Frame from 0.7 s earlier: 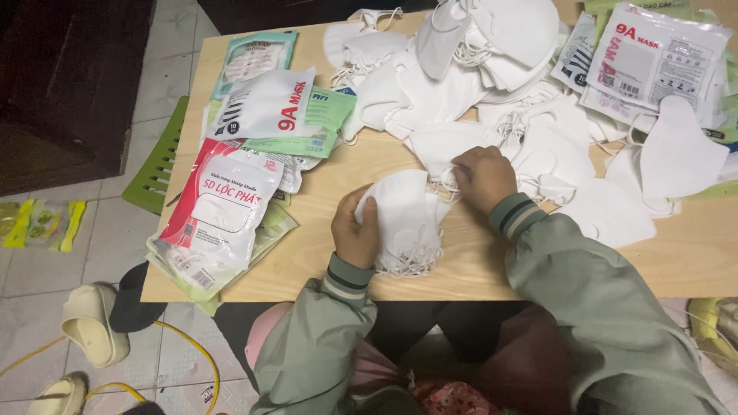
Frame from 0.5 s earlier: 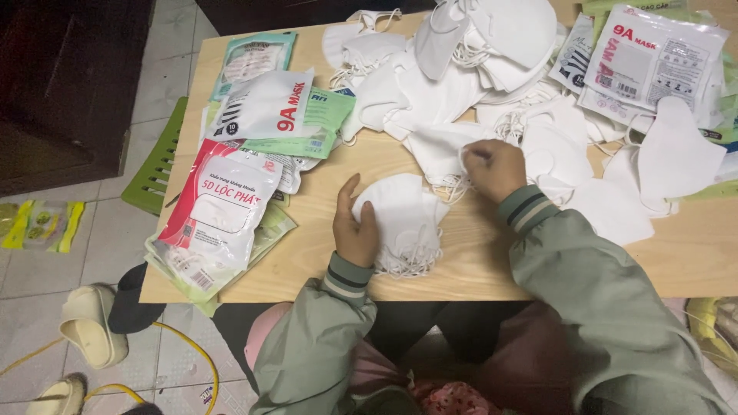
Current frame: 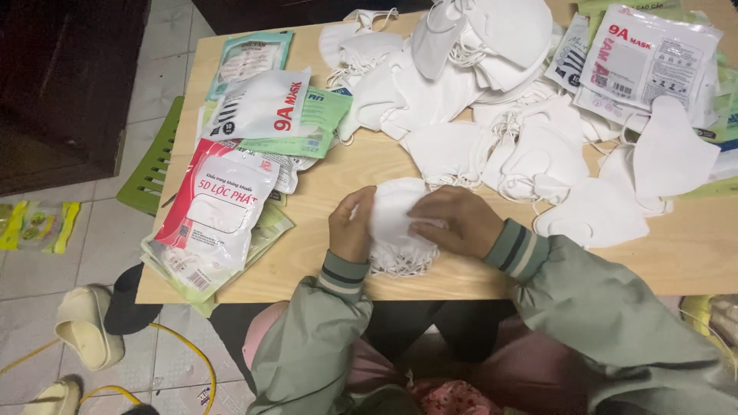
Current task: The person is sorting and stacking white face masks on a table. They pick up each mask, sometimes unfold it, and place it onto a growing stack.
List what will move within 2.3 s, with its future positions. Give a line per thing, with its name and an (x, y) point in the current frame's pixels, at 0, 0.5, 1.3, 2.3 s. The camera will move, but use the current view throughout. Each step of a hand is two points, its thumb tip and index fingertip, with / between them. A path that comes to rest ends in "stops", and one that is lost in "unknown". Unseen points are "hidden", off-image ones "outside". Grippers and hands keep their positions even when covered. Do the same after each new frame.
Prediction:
white folded face mask: (450, 151) (450, 151) (443, 150) (477, 156)
left hand: (369, 192)/(373, 187) (373, 207)/(381, 194) (373, 209)/(381, 199) (374, 203)/(380, 198)
right hand: (417, 225)/(410, 218) (457, 170)/(455, 163) (471, 164)/(467, 160) (496, 140)/(483, 121)

